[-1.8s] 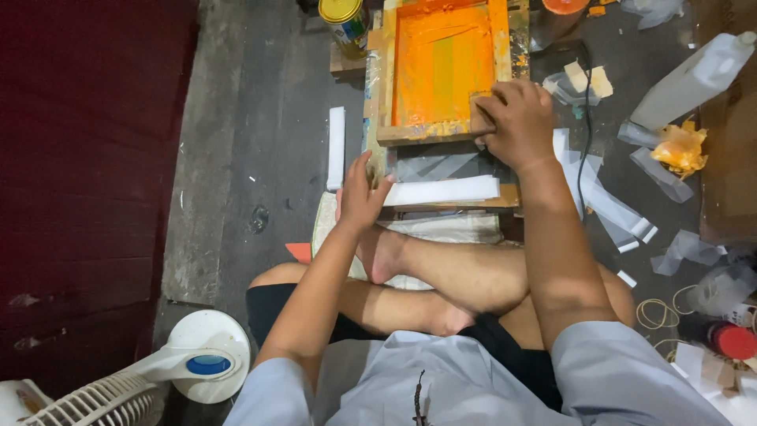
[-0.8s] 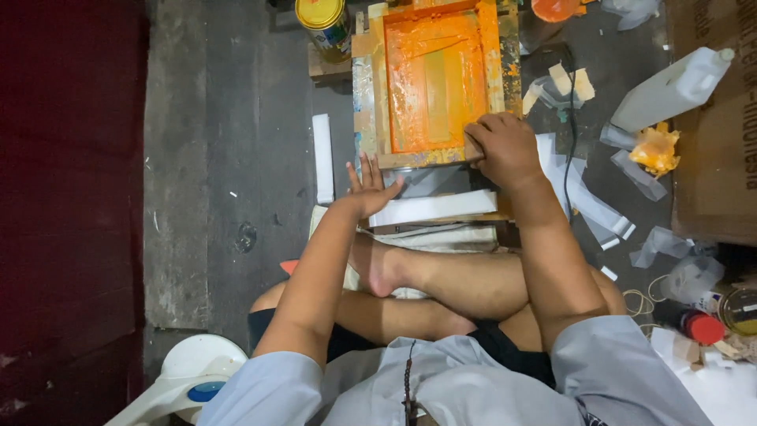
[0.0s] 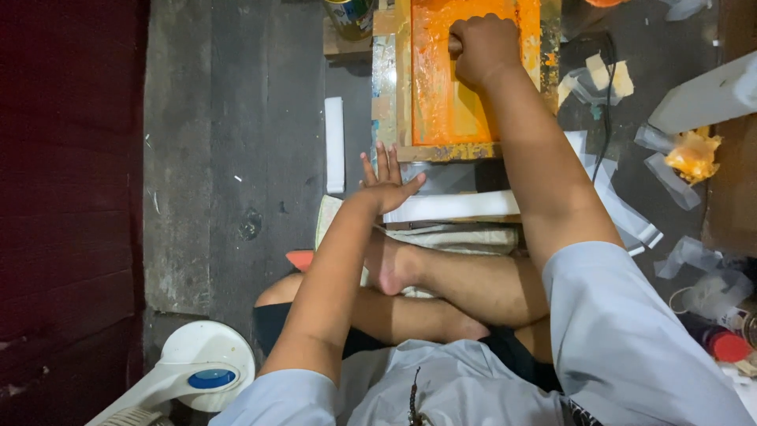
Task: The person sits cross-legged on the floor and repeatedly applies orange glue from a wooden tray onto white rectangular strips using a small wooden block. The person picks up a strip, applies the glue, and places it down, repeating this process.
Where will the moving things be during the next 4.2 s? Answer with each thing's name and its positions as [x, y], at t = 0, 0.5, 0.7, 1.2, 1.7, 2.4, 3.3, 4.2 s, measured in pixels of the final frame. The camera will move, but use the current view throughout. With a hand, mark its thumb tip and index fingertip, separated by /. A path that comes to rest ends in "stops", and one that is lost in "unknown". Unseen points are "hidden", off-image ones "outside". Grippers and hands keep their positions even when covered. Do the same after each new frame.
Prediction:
small wooden squeegee block: [471, 45] [473, 136] [474, 132] [466, 54] [467, 97] [469, 68] [473, 141] [468, 65]
right hand: [474, 52]/[462, 60] [471, 146]/[455, 140] [472, 144]/[463, 139] [468, 64]/[455, 61] [469, 112]/[452, 100] [470, 79]/[456, 85] [475, 155]/[461, 146] [473, 74]/[456, 75]

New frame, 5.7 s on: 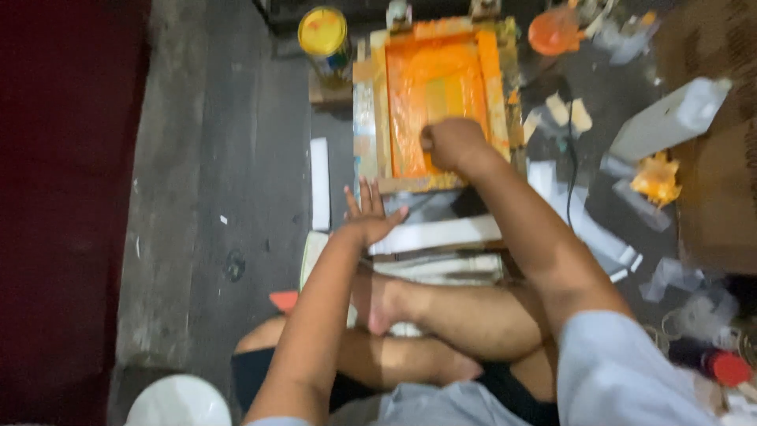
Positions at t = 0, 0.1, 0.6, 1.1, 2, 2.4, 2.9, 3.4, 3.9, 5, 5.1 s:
small wooden squeegee block: [442, 142] [446, 163] [447, 166] [440, 118] [440, 162] [441, 166] [435, 110] [451, 174] [494, 165] [487, 163] [487, 163]
right hand: [437, 152]/[429, 143] [439, 170]/[428, 161] [444, 180]/[429, 165] [427, 134]/[421, 120] [438, 177]/[425, 154] [435, 181]/[424, 157] [428, 129]/[421, 105] [451, 184]/[432, 164] [499, 177]/[479, 154] [478, 191]/[463, 162] [475, 189]/[464, 162]

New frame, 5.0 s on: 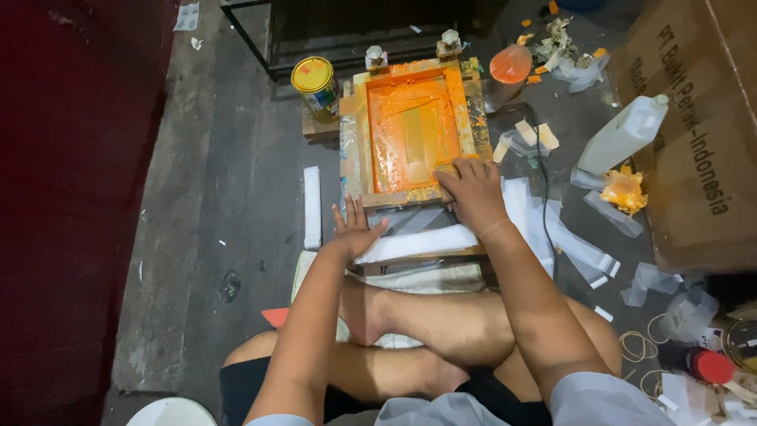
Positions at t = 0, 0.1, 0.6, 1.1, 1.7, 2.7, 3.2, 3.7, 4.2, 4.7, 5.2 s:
wooden screen-printing frame with orange ink: [414, 131] [415, 133] [416, 126] [410, 105] [411, 105] [413, 123] [412, 131] [409, 126] stops
small wooden squeegee block: [459, 176] [459, 177] [468, 165] [470, 122] [470, 111] [465, 159] [457, 176] [456, 173] stops
translucent white strip: hidden hidden hidden [417, 173] hidden [390, 213] [390, 221] [384, 195] [385, 198] [395, 183] [385, 178]
left hand: [389, 218]/[357, 200] [390, 218]/[357, 201] [397, 225]/[358, 201] [379, 210]/[361, 194] [410, 200]/[417, 178] [362, 242]/[363, 236] [336, 236]/[337, 231] [339, 221]/[338, 219] [347, 206]/[346, 204] [342, 201]/[343, 199] [356, 192]/[356, 199]
right hand: [453, 202]/[437, 176] [451, 200]/[438, 175] [449, 188]/[444, 176] [447, 157]/[451, 133] [448, 156]/[460, 123] [448, 188]/[446, 157] [448, 199]/[438, 170] [423, 215]/[422, 167] [423, 179]/[420, 162] [437, 167]/[438, 160] [442, 165]/[442, 157]

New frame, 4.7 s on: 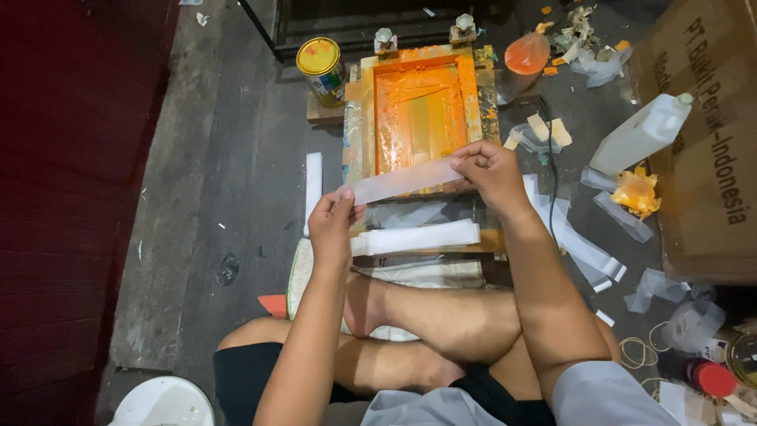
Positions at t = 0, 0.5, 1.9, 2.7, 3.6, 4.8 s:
translucent white strip: [406, 180] [395, 175] [408, 167] [419, 161] [449, 160] [474, 176]
left hand: [348, 195]/[350, 192] [364, 186]/[363, 193] [378, 166]/[378, 173] [347, 164]/[354, 169] [371, 172]/[380, 170] [402, 183]/[411, 176]
right hand: [450, 164]/[451, 156] [455, 162]/[455, 153] [474, 152]/[475, 143] [484, 143]/[486, 138] [433, 168]/[433, 161] [416, 176]/[405, 165]

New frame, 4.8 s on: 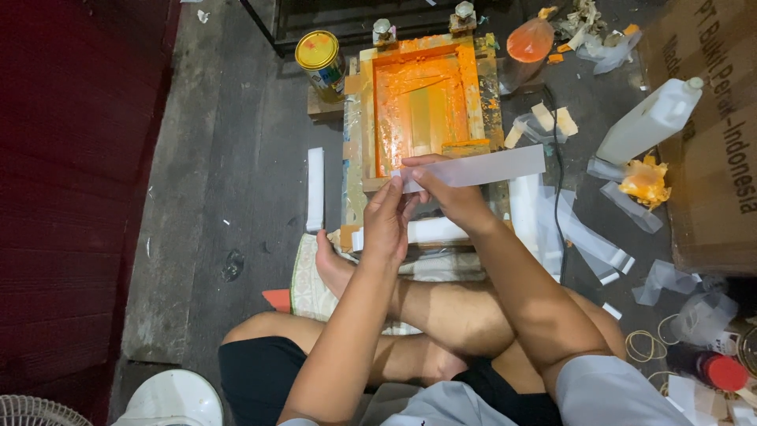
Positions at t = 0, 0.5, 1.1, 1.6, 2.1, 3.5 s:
translucent white strip: [470, 169] [462, 168] [452, 169] [428, 169] [395, 168] [418, 173]
left hand: [399, 177]/[408, 170] [390, 178]/[397, 171] [376, 179]/[385, 172] [353, 180]/[363, 176] [327, 183]/[338, 180] [345, 182]/[346, 185]
right hand: [412, 170]/[402, 159] [417, 167]/[406, 159] [425, 163]/[414, 155] [436, 156]/[425, 150] [452, 144]/[445, 132] [473, 170]/[469, 139]

